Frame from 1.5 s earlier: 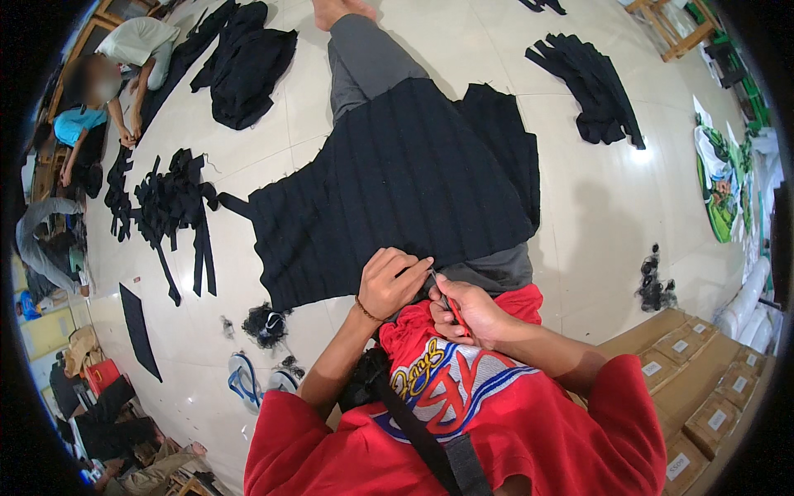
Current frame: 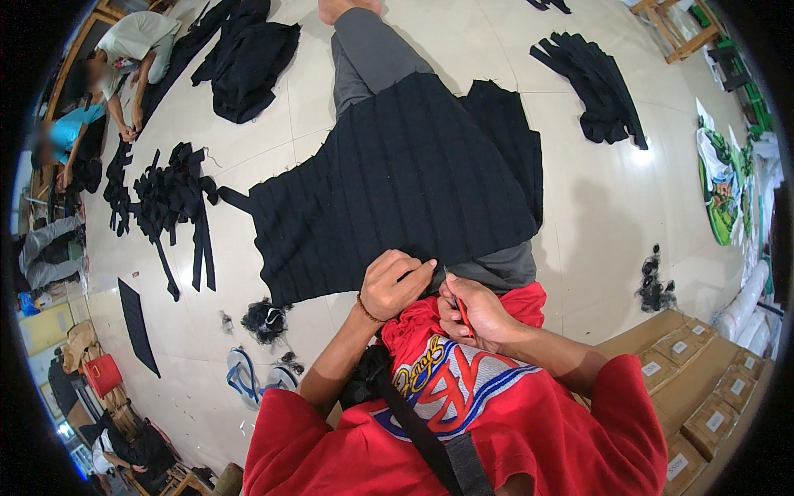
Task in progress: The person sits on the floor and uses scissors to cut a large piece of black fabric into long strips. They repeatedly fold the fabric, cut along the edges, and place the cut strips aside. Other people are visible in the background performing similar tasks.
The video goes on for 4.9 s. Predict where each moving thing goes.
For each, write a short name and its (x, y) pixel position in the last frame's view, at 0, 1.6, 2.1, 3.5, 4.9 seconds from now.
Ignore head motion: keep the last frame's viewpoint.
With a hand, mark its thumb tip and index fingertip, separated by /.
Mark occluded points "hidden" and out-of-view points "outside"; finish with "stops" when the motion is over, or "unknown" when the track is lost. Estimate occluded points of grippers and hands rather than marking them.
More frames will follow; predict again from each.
red-handled thread snips: (458, 301) (431, 304) (436, 286) (532, 264) (481, 297)
right hand: (452, 273)/(450, 297) (420, 278)/(426, 303) (425, 284)/(431, 293) (531, 248)/(518, 266) (482, 275)/(479, 304)

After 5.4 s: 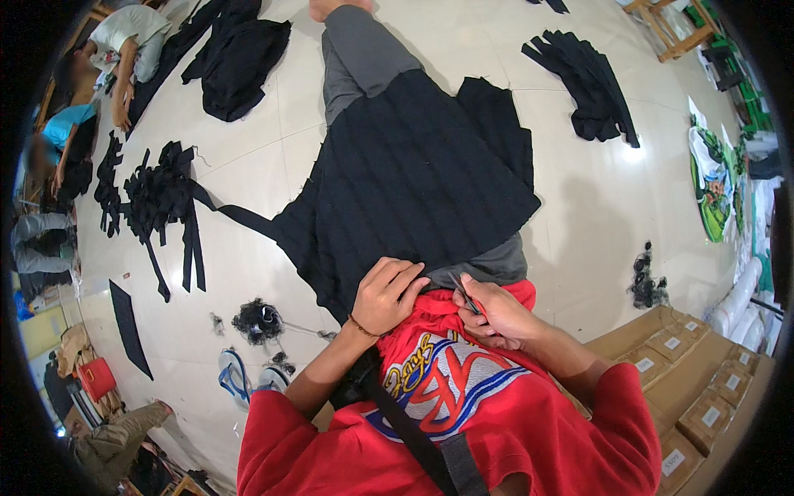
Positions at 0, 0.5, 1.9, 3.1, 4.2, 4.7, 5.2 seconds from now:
large black pleated fabric: (401, 188) (400, 190) (401, 189) (416, 147) (409, 152) stops
red-handled thread snips: (465, 296) (447, 297) (480, 248) (528, 198) (456, 245) stops
left hand: (424, 280)/(420, 267) (415, 284)/(415, 274) (385, 293)/(386, 271) (344, 243)/(352, 232) (428, 211)/(424, 217) (430, 212)/(427, 216) (415, 210)/(420, 217)
right hand: (467, 274)/(462, 306) (449, 276)/(448, 311) (483, 251)/(473, 226) (532, 197)/(525, 181) (462, 224)/(449, 253) (456, 223)/(448, 252) (455, 227)/(447, 256)

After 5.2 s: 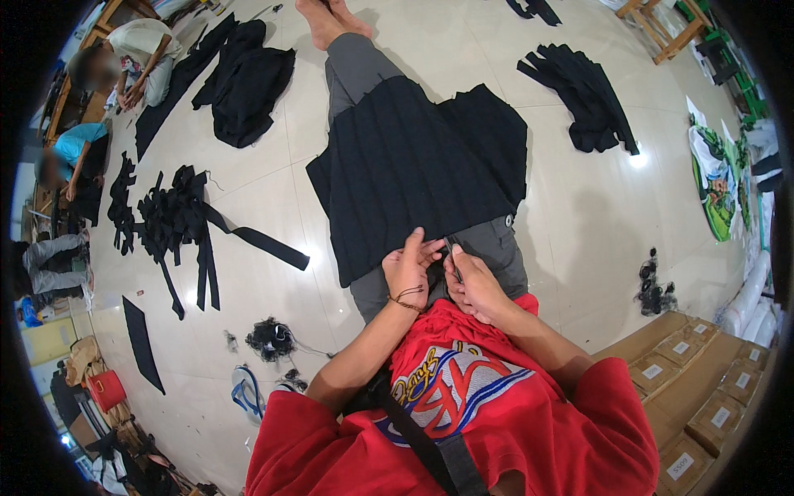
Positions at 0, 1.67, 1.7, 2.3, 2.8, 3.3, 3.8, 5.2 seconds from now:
red-handled thread snips: (454, 263) (432, 276) (431, 277) (409, 279) (407, 279) (407, 279) (464, 225) (462, 272)
left hand: (420, 231)/(425, 238) (400, 244)/(409, 253) (397, 244)/(406, 253) (378, 247)/(383, 257) (382, 249)/(387, 256) (380, 248)/(386, 255) (347, 243)/(361, 247) (428, 237)/(430, 242)
right hand: (458, 246)/(451, 274) (431, 256)/(432, 285) (432, 257)/(432, 285) (408, 255)/(407, 288) (405, 258)/(407, 287) (406, 260)/(406, 287) (466, 227)/(459, 206) (472, 254)/(457, 280)

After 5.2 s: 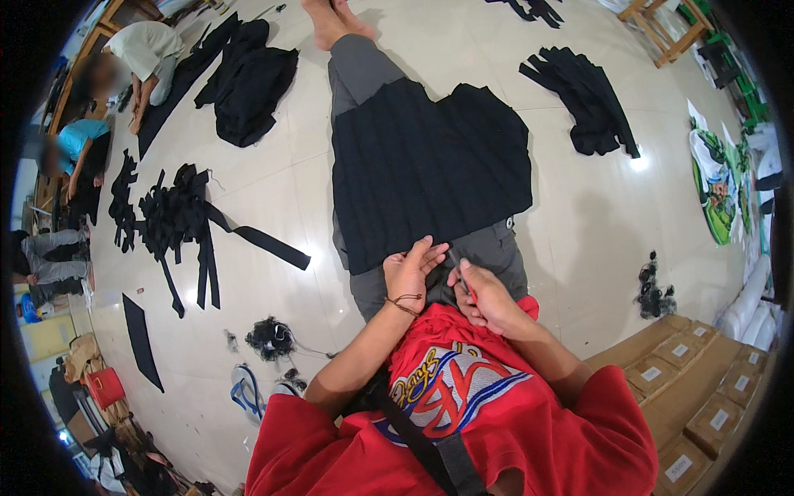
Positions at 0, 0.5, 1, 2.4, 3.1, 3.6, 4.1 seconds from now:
red-handled thread snips: (462, 274) (456, 272) (452, 268) (426, 277) (410, 284) stops
left hand: (427, 239)/(429, 244) (425, 241)/(429, 249) (425, 242)/(429, 248) (397, 247)/(399, 256) (372, 248)/(374, 255) (375, 251)/(378, 253) (375, 251)/(378, 260)
right hand: (471, 256)/(456, 281) (461, 254)/(449, 279) (456, 253)/(447, 278) (428, 261)/(426, 287) (410, 263)/(407, 292) stops

